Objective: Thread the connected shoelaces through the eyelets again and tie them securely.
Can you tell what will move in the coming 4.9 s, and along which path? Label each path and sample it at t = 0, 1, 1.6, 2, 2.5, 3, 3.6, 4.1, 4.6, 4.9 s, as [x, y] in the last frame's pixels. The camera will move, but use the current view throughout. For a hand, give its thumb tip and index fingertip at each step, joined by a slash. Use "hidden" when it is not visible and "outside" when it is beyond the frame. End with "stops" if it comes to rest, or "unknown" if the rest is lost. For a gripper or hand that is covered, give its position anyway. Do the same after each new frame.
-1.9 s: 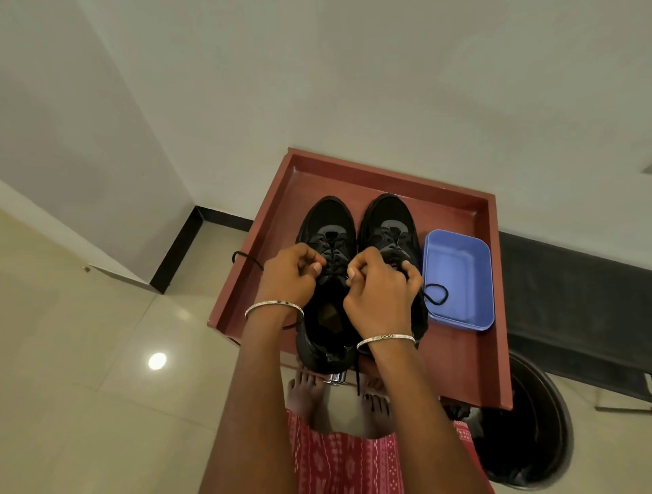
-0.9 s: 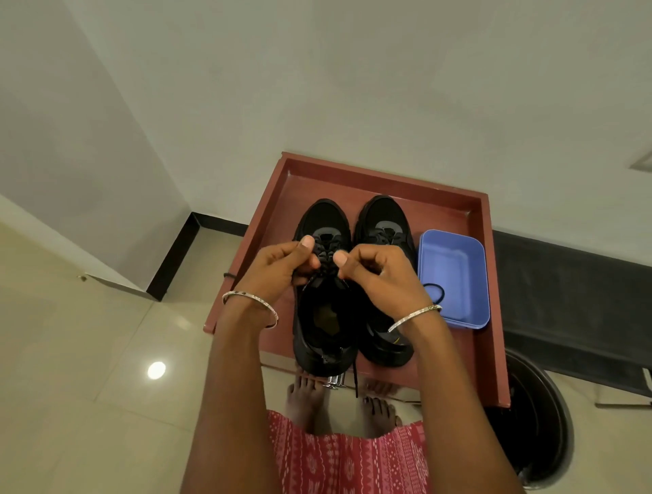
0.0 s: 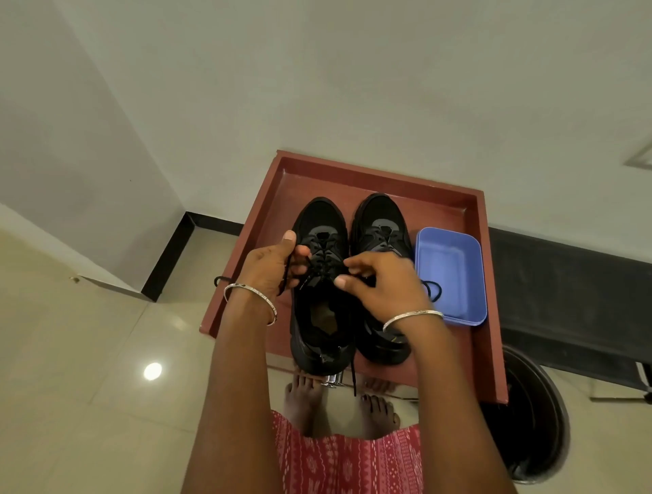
black shoelace: [323, 267] [330, 253] [329, 255] [330, 248] [327, 248] [337, 254] [330, 250] [320, 254] [325, 250] [320, 261]
left hand: [294, 230]/[308, 253] [301, 245]/[320, 243] [315, 244]/[315, 249] [320, 242]/[324, 242] [323, 243]/[324, 250] [339, 253]/[336, 255] [325, 249]/[322, 255] [314, 246]/[322, 252] [316, 246]/[314, 255] [290, 241]/[292, 253]
right hand: [336, 282]/[341, 268] [358, 244]/[339, 242] [349, 250]/[347, 249] [337, 248]/[340, 250] [327, 240]/[321, 253] [344, 246]/[337, 249] [334, 248]/[334, 237] [322, 260]/[323, 244] [329, 251]/[327, 250] [342, 267]/[340, 265]

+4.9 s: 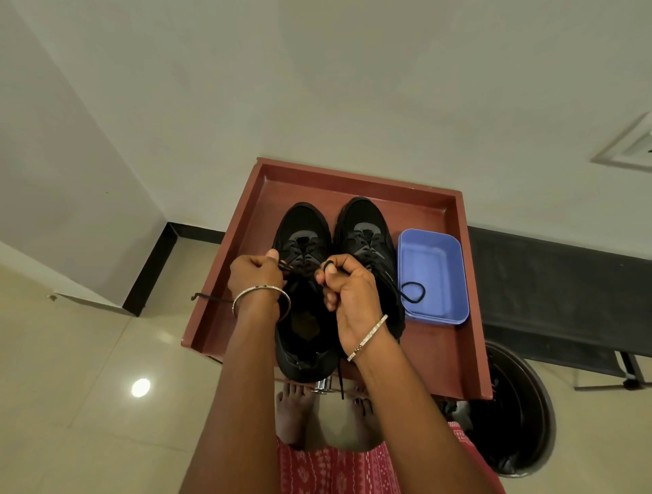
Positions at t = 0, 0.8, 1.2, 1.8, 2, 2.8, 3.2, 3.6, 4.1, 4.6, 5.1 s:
left hand: [272, 249]/[275, 261] [282, 245]/[281, 258] [302, 261]/[301, 269] [297, 249]/[290, 259] [297, 250]/[291, 259] [293, 261]/[289, 280] [291, 256]/[294, 277] [296, 261]/[292, 287] [281, 316]/[278, 333] [310, 295]/[300, 268] [302, 307]/[281, 286]
right hand: [325, 273]/[323, 271] [332, 277]/[325, 275] [332, 261]/[323, 265] [332, 267]/[327, 269] [329, 272]/[325, 275] [346, 245]/[336, 253] [339, 263]/[336, 242] [304, 249]/[305, 251] [312, 239]/[310, 238] [327, 318]/[328, 291] [370, 298]/[364, 293]

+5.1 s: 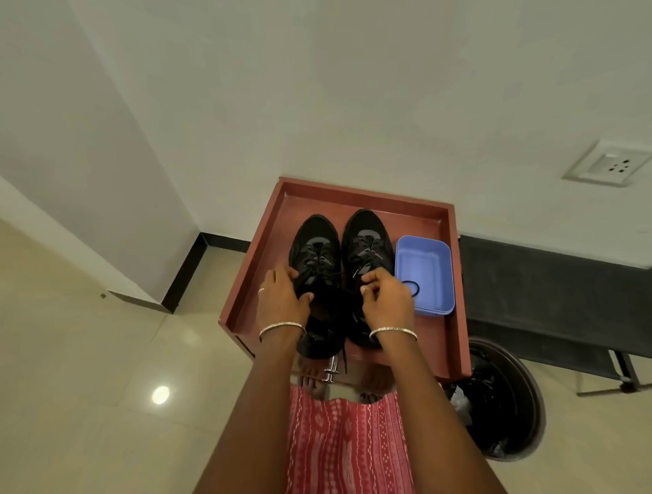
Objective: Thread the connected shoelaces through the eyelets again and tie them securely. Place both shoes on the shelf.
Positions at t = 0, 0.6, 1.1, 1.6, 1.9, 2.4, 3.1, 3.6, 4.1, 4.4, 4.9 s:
black sneaker: [317, 285] [318, 284] [316, 275] [317, 278] [318, 275] [311, 255] [387, 126] [577, 168] [544, 242] [520, 258] [500, 271]
black sneaker: [368, 275] [370, 280] [368, 273] [370, 284] [369, 281] [365, 260] [495, 134] outside [617, 261] [582, 269] [560, 276]
left hand: [313, 294]/[297, 276] [346, 342]/[323, 318] [340, 332]/[324, 314] [342, 333]/[324, 314] [341, 331]/[324, 312] [325, 320]/[314, 308] [419, 240]/[393, 215] [636, 281]/[606, 246] [587, 305]/[566, 293] [558, 323]/[548, 317] [530, 341]/[532, 334]
right hand: [368, 288]/[363, 284] [363, 342]/[376, 309] [343, 296]/[349, 298] [373, 382]/[415, 409] [361, 338]/[379, 304] [352, 321]/[376, 318] [483, 250]/[529, 243] outside [625, 334]/[647, 332] [587, 332]/[605, 332] [565, 338]/[584, 338]

